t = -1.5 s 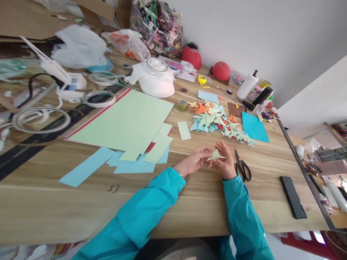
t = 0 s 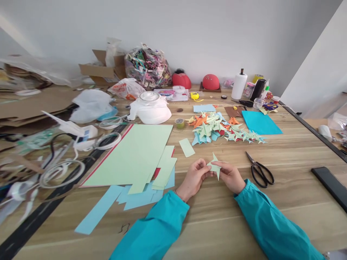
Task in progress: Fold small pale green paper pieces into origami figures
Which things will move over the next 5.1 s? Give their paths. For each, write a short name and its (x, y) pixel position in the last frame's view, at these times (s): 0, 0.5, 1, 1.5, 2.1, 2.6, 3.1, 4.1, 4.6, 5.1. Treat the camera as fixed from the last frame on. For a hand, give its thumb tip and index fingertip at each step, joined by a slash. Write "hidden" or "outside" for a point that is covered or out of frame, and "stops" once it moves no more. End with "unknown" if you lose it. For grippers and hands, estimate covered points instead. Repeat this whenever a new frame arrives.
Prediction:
left hand: (213, 166)/(204, 169) (215, 172)/(216, 166) (216, 170)/(216, 169) (219, 173)/(217, 176) (217, 169)/(213, 172) stops
right hand: (213, 174)/(210, 164) (216, 174)/(214, 168) (219, 168)/(215, 167) (218, 172)/(217, 170) (217, 171)/(216, 169) (216, 172)/(214, 169) (216, 171)/(214, 169) (215, 172)/(215, 171) stops

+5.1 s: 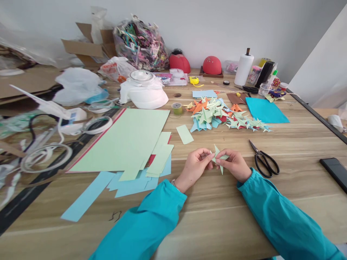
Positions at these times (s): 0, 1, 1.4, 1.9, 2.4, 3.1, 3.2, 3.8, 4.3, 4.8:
left hand: (217, 154)/(213, 157) (219, 156)/(212, 156) (219, 156)/(213, 157) (220, 158)/(215, 157) (219, 157)/(217, 155) (221, 160)/(218, 155) (221, 160)/(219, 154) (217, 154)/(217, 151) (219, 157)/(218, 156) (221, 162)/(218, 157)
right hand: (215, 161)/(217, 160) (215, 162)/(215, 159) (216, 162)/(217, 159) (216, 161)/(216, 158) (216, 162)/(217, 157) (216, 165)/(216, 157) (217, 165)/(217, 157) (221, 160)/(218, 154) (220, 156)/(219, 153) (220, 155)/(218, 155)

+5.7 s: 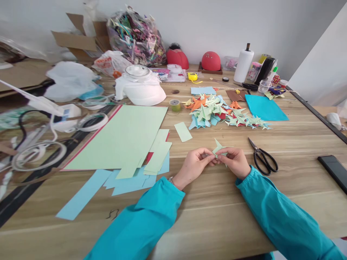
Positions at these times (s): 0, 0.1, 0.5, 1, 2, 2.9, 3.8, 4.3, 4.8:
left hand: (218, 156)/(216, 158) (218, 156)/(215, 158) (216, 154)/(213, 155) (214, 151)/(212, 154) (214, 152)/(210, 152) (216, 154)/(209, 149) (218, 157)/(212, 149) (218, 156)/(217, 149) (214, 151)/(217, 147)

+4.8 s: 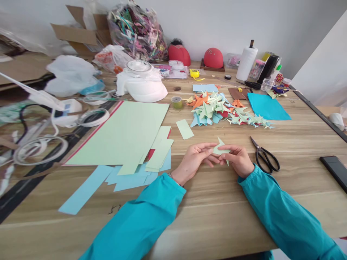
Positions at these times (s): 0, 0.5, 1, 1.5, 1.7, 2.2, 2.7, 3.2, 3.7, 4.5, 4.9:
left hand: (217, 149)/(220, 145) (217, 150)/(218, 145) (213, 146)/(216, 143) (216, 154)/(216, 142) (219, 155)/(217, 141) (217, 151)/(218, 142) (219, 157)/(223, 154) (220, 157)/(222, 157) (220, 152)/(218, 155) (217, 151)/(218, 148) (217, 153)/(219, 150)
right hand: (221, 156)/(218, 149) (220, 156)/(218, 150) (222, 159)/(217, 154) (223, 153)/(220, 149) (224, 150)/(221, 140) (223, 150)/(223, 135) (220, 153)/(218, 150) (221, 153)/(220, 151) (219, 156)/(218, 152) (217, 156)/(220, 155) (219, 152)/(224, 154)

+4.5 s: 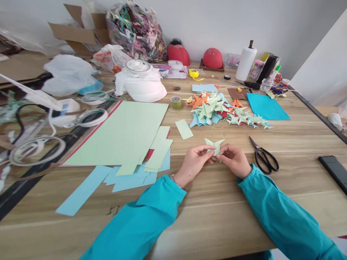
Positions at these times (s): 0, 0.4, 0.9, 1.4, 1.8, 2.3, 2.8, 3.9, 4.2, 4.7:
right hand: (216, 156)/(219, 155) (219, 152)/(223, 154) (219, 152)/(223, 154) (219, 152)/(223, 152) (220, 151)/(224, 152) (219, 152)/(225, 153) (220, 151)/(224, 152) (218, 154)/(222, 149) (219, 153)/(222, 149) (221, 152)/(221, 145)

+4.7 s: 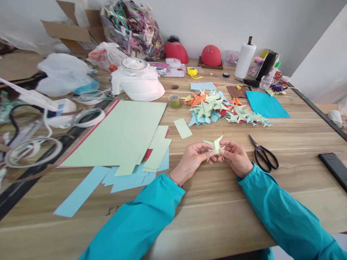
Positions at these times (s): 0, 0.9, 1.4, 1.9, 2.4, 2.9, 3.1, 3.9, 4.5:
right hand: (220, 150)/(220, 144) (215, 158)/(216, 154) (217, 153)/(218, 151) (217, 153)/(218, 152) (217, 151)/(220, 152) (217, 149)/(221, 151) (217, 149)/(221, 151) stops

